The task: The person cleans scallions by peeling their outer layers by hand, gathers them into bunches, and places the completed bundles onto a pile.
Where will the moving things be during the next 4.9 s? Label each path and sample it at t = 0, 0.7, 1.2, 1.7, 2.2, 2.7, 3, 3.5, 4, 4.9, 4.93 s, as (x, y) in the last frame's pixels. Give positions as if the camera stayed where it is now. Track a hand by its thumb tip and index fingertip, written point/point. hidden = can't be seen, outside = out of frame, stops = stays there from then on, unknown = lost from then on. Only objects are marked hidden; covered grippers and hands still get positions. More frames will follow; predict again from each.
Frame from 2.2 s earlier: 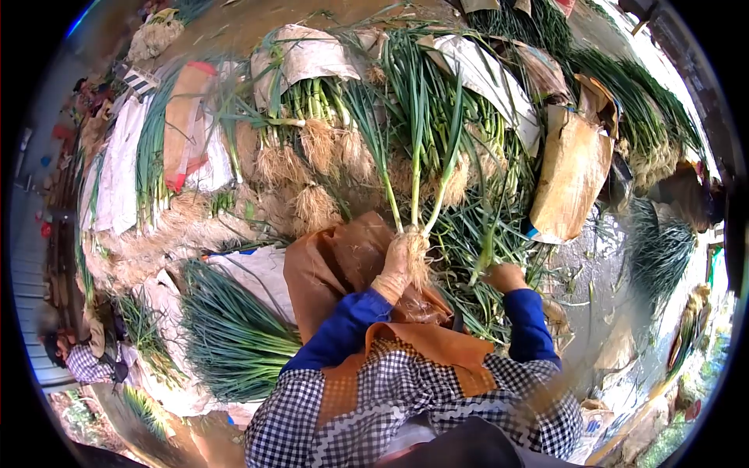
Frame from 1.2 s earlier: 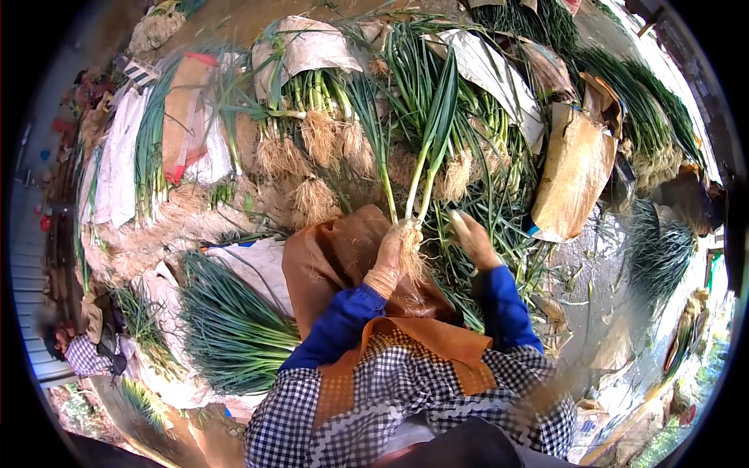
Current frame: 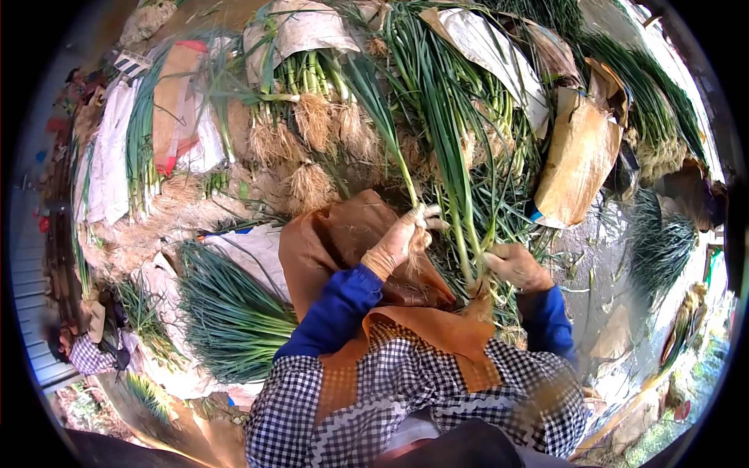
large bunch of scallions: (445, 199) (429, 176) (420, 148) (329, 103) (365, 141) (398, 156) (417, 159) (412, 151) stops
left hand: (417, 205)/(438, 211) (448, 239)/(453, 239) (432, 228)/(438, 224) (382, 157)/(385, 147) (406, 194)/(407, 189) (442, 215)/(445, 211) (433, 210)/(439, 208) (422, 203)/(435, 203) (410, 198)/(423, 196) (413, 204)/(423, 201) (414, 204)/(424, 201)
right hand: (479, 258)/(487, 272) (463, 234)/(458, 236) (433, 206)/(431, 206) (450, 144)/(470, 135) (464, 168)/(462, 168) (439, 153)/(458, 159) (451, 223)/(460, 232) (443, 148)/(447, 152) (513, 226)/(518, 236) (489, 223)/(491, 227) (481, 206)/(475, 215)

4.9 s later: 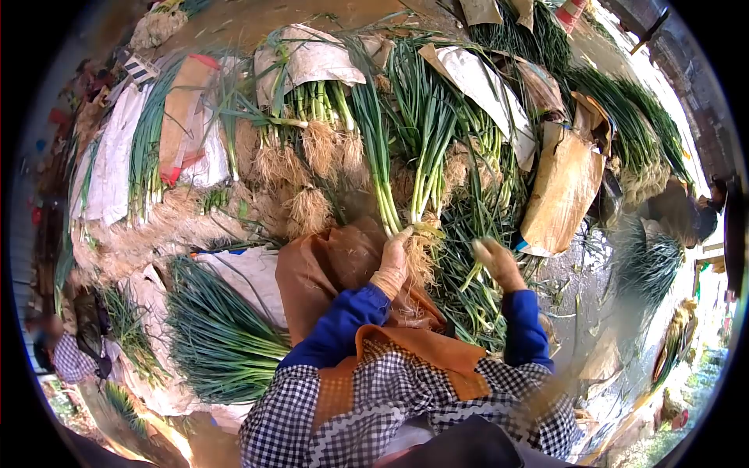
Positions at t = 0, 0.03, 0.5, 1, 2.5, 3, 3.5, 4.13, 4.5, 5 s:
large bunch of scallions: (405, 181) (405, 182) (405, 179) (380, 171) (411, 189) (412, 193) (410, 184) (410, 186) (416, 194) (422, 199)
left hand: (408, 230)/(417, 227) (409, 229)/(418, 227) (407, 227)/(415, 225) (380, 219)/(394, 213) (414, 240)/(424, 241) (415, 240)/(424, 241) (402, 228)/(416, 233) (401, 227)/(410, 229) (422, 246)/(425, 244) (427, 255)/(433, 247)
right hand: (478, 248)/(479, 253) (471, 231)/(465, 241) (448, 303)/(454, 302) (454, 205)/(443, 204) (462, 197)/(452, 197) (438, 205)/(435, 212) (443, 212)/(438, 202) (474, 281)/(481, 274) (429, 228)/(427, 228) (438, 232)/(438, 230)

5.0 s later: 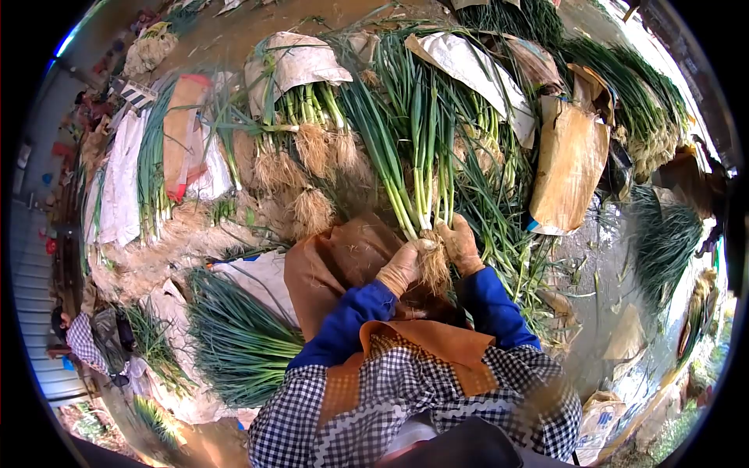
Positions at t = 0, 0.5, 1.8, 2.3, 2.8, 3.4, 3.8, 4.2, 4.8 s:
large bunch of scallions: (420, 187) (409, 184) (372, 181) (376, 187) (372, 183) (381, 183) (387, 188) (384, 183) (377, 184)
left hand: (430, 244)/(437, 235) (423, 244)/(428, 233) (423, 237)/(426, 228) (424, 238)/(424, 230) (421, 233)/(423, 228) (417, 231)/(422, 224) (423, 246)/(431, 235) (427, 245)/(431, 234) (406, 230)/(413, 223)
right hand: (440, 220)/(441, 218) (440, 202)/(437, 205) (415, 180)/(428, 182) (464, 212)/(469, 200) (443, 226)/(440, 229) (469, 228)/(467, 237) (440, 207)/(436, 206) (435, 173)/(439, 178) (517, 241)/(511, 252)

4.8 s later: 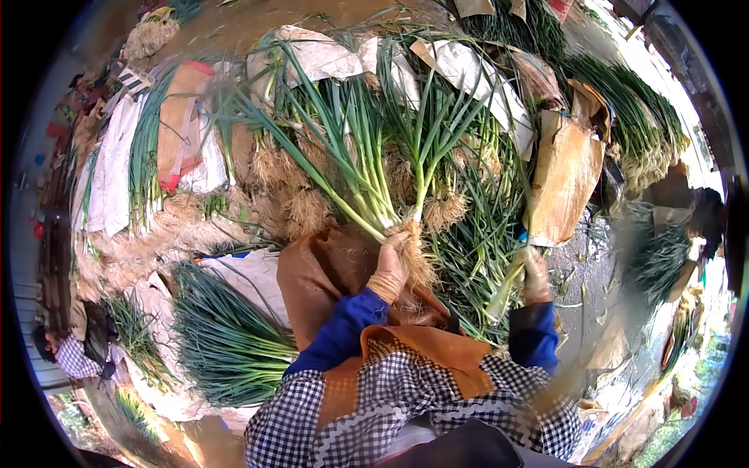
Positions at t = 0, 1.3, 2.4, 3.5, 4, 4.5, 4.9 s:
large bunch of scallions: (377, 187) (371, 195) (381, 198) (375, 199) (377, 198) (354, 166) (346, 163)
left hand: (404, 235)/(411, 228) (403, 254)/(411, 234) (402, 259)/(415, 234) (411, 267)/(417, 246) (391, 257)/(412, 239) (337, 220)/(359, 212) (313, 210)/(355, 189)
right hand: (514, 251)/(508, 262) (457, 188)/(451, 193) (504, 249)/(505, 255) (403, 255)/(393, 244) (547, 250)/(547, 248) (436, 262)/(427, 267) (457, 231)/(459, 212)

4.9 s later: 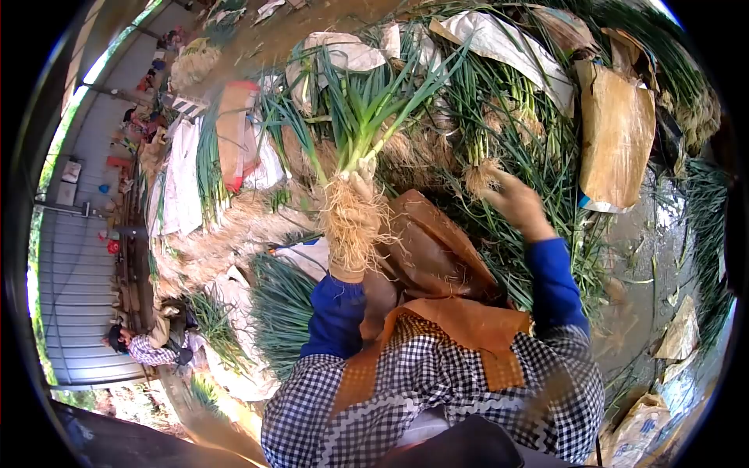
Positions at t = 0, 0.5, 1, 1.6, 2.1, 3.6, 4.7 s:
large bunch of scallions: (353, 140) (360, 151) (365, 124) (324, 244) (313, 263) (340, 345) hidden
left hand: (331, 184)/(367, 161) (340, 203)/(366, 184) (331, 179)/(358, 162) (315, 319)/(329, 286) (294, 344)/(307, 326) (369, 365)/(369, 364) (461, 199)/(470, 195)
right hand: (488, 193)/(492, 174) (556, 197)/(551, 223) (407, 241)/(398, 254) (365, 177)/(373, 152) (565, 136)/(581, 140) (361, 188)/(364, 184) (462, 176)/(459, 185)

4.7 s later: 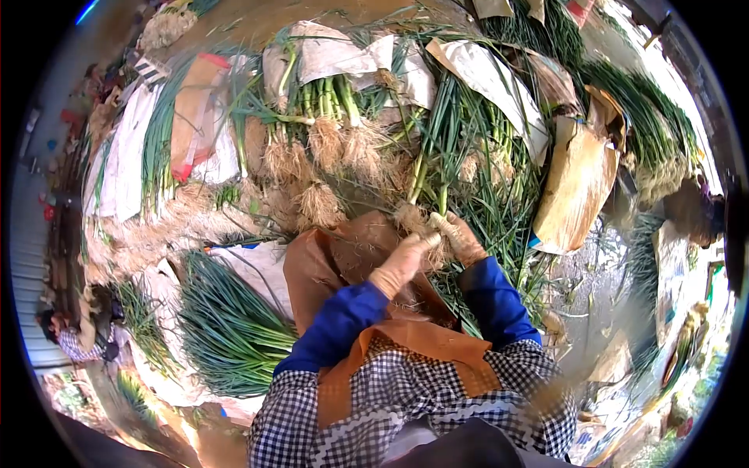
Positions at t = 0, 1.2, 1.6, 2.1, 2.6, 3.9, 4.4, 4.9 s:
small bunch of scallions: (446, 178) (444, 192) (443, 200) (433, 172) (380, 145) (422, 178) stops
scallion clump with roots: (423, 166) (423, 166) (423, 166) (427, 163) (432, 160) (445, 168) (443, 180) (440, 182)
left hand: (430, 230)/(436, 225) (442, 244)/(445, 241) (444, 248)/(442, 242) (425, 211)/(435, 216) (373, 188)/(382, 188) (436, 234)/(432, 224) (439, 230)/(434, 224) (428, 230)/(423, 228)
right hand: (438, 208)/(431, 216) (447, 211)/(454, 219) (475, 250)/(479, 247) (454, 213)/(458, 208) (432, 178)/(435, 183) (440, 182)/(451, 191) (460, 224)/(469, 212) (461, 259)/(461, 267)

